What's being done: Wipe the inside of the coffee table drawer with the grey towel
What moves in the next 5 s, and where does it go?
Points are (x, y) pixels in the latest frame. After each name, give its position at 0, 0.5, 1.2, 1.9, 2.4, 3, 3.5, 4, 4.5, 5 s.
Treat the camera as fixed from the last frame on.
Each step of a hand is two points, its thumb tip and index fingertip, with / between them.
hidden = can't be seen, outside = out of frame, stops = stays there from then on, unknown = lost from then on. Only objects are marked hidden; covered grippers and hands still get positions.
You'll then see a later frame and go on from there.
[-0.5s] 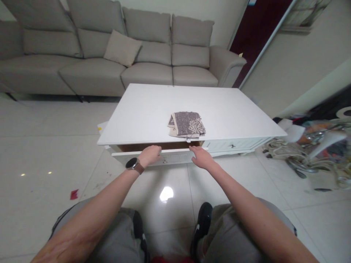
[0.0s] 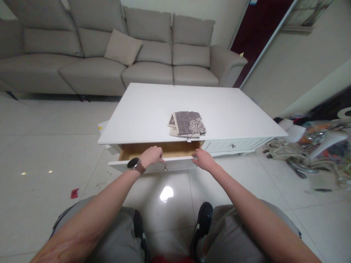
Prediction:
white wooden drawer: (159, 157) (160, 159) (160, 160) (160, 161) (160, 161) (160, 162) (160, 164) (160, 169) stops
left hand: (164, 162)/(160, 161) (164, 170)/(160, 167) (164, 173)/(160, 171) (164, 173)/(159, 170) (163, 173)/(159, 170) (164, 176)/(159, 173) (164, 180)/(157, 177) (166, 195)/(156, 189) (166, 205)/(156, 196) (164, 203)/(159, 193)
right hand: (193, 159)/(193, 158) (194, 166)/(194, 165) (194, 170)/(195, 168) (196, 170)/(196, 168) (196, 169)/(196, 168) (196, 172)/(197, 169) (198, 176)/(197, 171) (201, 188)/(199, 181) (201, 200)/(199, 187) (185, 165)/(182, 157)

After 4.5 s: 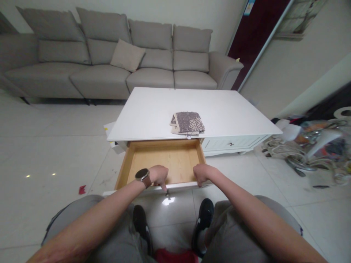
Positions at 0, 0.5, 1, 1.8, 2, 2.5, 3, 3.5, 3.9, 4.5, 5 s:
grey patterned towel: (188, 123) (188, 123) (187, 123) (161, 151) (160, 155) (165, 152) (167, 155) (175, 156) (165, 155) (166, 155) (172, 158)
left hand: (168, 194)/(160, 186) (166, 193)/(161, 184) (177, 176)/(174, 171) (155, 146)/(171, 150) (156, 149)/(170, 152) (166, 158)/(168, 152) (161, 150)/(163, 150) (165, 154)/(170, 156) (169, 166)/(174, 159) (161, 159)/(162, 152) (166, 163)/(169, 153)
right hand: (200, 191)/(199, 180) (186, 160)/(183, 153) (186, 138)/(186, 124) (172, 165)/(167, 156) (168, 171)/(165, 157) (176, 157)/(171, 151) (178, 152)/(174, 153) (186, 147)/(183, 145) (170, 164)/(167, 151) (176, 160)/(170, 151) (179, 151)/(177, 156)

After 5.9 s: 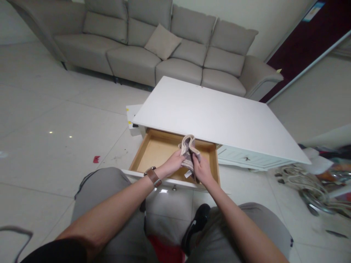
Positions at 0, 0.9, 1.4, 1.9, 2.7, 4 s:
white wooden drawer: (174, 161) (174, 161) (174, 161) (174, 161) (174, 161) (182, 162)
grey patterned towel: (190, 153) (193, 158) (193, 151) (202, 161) (165, 142) (159, 146)
left hand: (188, 158)/(192, 152) (186, 148)/(186, 151) (186, 153)/(183, 137) (192, 153)/(195, 144) (165, 136)/(169, 128) (167, 158)/(161, 142)
right hand: (195, 154)/(191, 147) (207, 155)/(204, 151) (202, 153)/(203, 148) (212, 161)/(214, 154) (202, 181)/(200, 173) (184, 185)/(180, 184)

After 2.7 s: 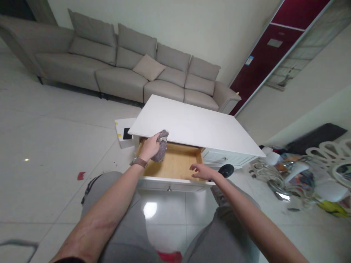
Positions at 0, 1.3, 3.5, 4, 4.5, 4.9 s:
white wooden drawer: (170, 165) (174, 164) (175, 163) stops
grey patterned towel: (161, 146) (151, 154) (151, 169) (151, 162) (153, 155) (160, 156)
left hand: (161, 141)/(163, 135) (160, 164)/(152, 151) (156, 181)/(159, 167) (155, 170)/(155, 156) (156, 162)/(156, 150) (165, 164)/(163, 151)
right hand: (193, 176)/(190, 170) (178, 183)/(174, 184) (180, 181)/(176, 182) stops

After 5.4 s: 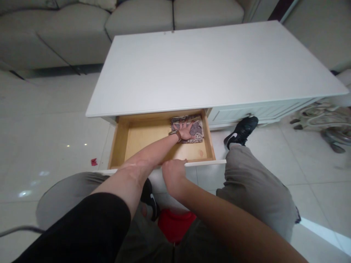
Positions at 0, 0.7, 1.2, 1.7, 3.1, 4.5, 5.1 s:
grey patterned towel: (188, 129) (193, 146) (176, 145) (142, 147) (157, 134) (181, 146) (141, 147)
left hand: (197, 138)/(193, 122) (199, 158)/(200, 139) (179, 157)/(181, 138) (141, 161)/(147, 142) (158, 144)/(163, 126) (184, 161)/(188, 138) (145, 162)/(148, 139)

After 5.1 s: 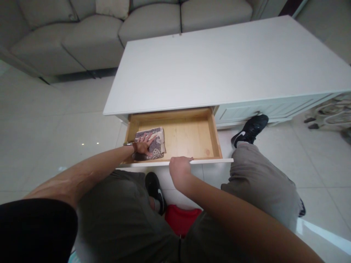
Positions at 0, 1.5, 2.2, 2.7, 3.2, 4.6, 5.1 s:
grey patterned towel: (150, 144) (181, 130) (198, 137) (197, 143) (161, 144) (152, 133) (152, 132)
left hand: (153, 158)/(156, 137) (186, 143)/(187, 123) (205, 146)/(205, 130) (201, 157)/(203, 137) (161, 158)/(166, 138) (159, 142)/(155, 124) (163, 131)/(147, 125)

